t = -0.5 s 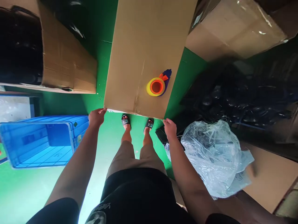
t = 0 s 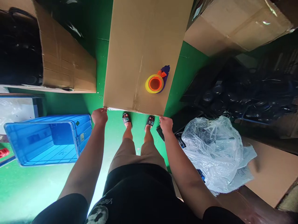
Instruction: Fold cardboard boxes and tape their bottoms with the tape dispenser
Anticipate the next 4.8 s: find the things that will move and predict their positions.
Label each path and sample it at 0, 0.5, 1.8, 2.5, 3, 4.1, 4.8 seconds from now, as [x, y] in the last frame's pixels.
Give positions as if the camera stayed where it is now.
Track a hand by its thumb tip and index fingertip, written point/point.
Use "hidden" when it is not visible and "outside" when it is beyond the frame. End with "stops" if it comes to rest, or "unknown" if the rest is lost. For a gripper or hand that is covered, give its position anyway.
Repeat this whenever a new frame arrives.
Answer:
left hand: [106, 108]/[106, 110] [110, 107]/[109, 105] [104, 110]/[105, 110] [104, 107]/[106, 105] [116, 112]/[100, 93] [121, 114]/[128, 114] [107, 109]/[106, 105]
right hand: [159, 117]/[158, 120] [156, 115]/[159, 116] [160, 118]/[158, 120] [163, 118]/[162, 118] [153, 116]/[169, 106] [141, 118]/[136, 115] [158, 117]/[159, 118]

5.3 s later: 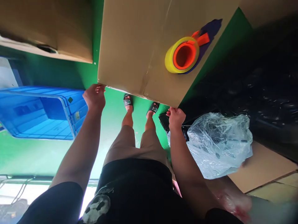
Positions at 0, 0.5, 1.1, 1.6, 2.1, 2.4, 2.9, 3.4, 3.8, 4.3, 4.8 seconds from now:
left hand: [102, 86]/[103, 88] [107, 105]/[109, 101] [119, 122]/[121, 117] [115, 121]/[117, 116] [115, 116]/[116, 109] [109, 94]/[102, 79] [107, 94]/[104, 78] [111, 101]/[103, 87] [137, 92]/[119, 79] [136, 94]/[121, 82] [106, 91]/[100, 85]
right hand: [170, 106]/[169, 110] [169, 109]/[170, 107] [171, 110]/[173, 106] [172, 108]/[175, 109] [174, 106]/[176, 109] [172, 106]/[175, 109] [170, 107]/[172, 108] [170, 108]/[173, 101] [161, 109]/[163, 95] [160, 109]/[163, 97] [162, 106]/[161, 106]

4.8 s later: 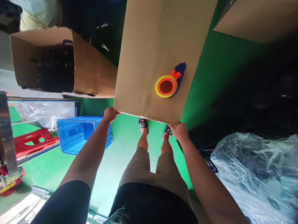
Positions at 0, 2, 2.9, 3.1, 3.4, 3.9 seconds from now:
blue and orange tape dispenser with yellow tape roll: [170, 83] outside hidden hidden outside outside
left hand: [121, 114]/[118, 111] outside/[270, 20] unknown

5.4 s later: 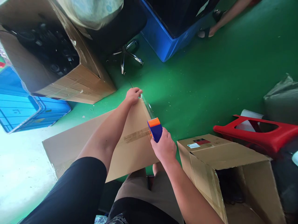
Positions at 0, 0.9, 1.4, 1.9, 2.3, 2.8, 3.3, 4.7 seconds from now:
blue and orange tape dispenser with yellow tape roll: [156, 129] [156, 131] [157, 131] [157, 131] [155, 130] [162, 148] [169, 166] [171, 167]
right hand: [155, 138]/[163, 129] [155, 139]/[164, 130] [156, 139]/[164, 130] [155, 139]/[164, 130] [153, 140]/[161, 130] [161, 159]/[169, 148] [168, 174]/[176, 164] [171, 175]/[178, 165]

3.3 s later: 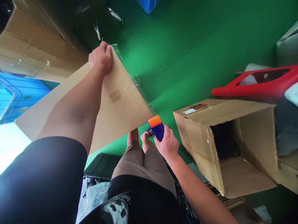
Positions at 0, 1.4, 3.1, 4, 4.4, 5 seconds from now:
blue and orange tape dispenser with yellow tape roll: [157, 128] [161, 130] [124, 133] [108, 115] stops
left hand: [109, 47]/[108, 52] [109, 45]/[108, 49] [111, 49]/[111, 53] [104, 47]/[104, 48] [116, 53]/[112, 57] [113, 47]/[109, 49]
right hand: [157, 135]/[164, 125] [162, 138]/[169, 127] [122, 141]/[127, 130] [140, 118]/[150, 116] [143, 113]/[144, 113] unknown

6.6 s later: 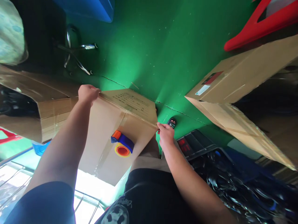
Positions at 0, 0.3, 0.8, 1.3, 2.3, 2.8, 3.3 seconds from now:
left hand: [101, 93]/[98, 93] [100, 94]/[98, 93] [95, 92]/[98, 91] [102, 95]/[100, 94] unknown
right hand: [157, 122]/[158, 126] [157, 122]/[159, 126] [158, 121]/[159, 126] [155, 120]/[158, 124] [157, 124]/[157, 125] [158, 127]/[158, 122] [157, 130]/[156, 127]

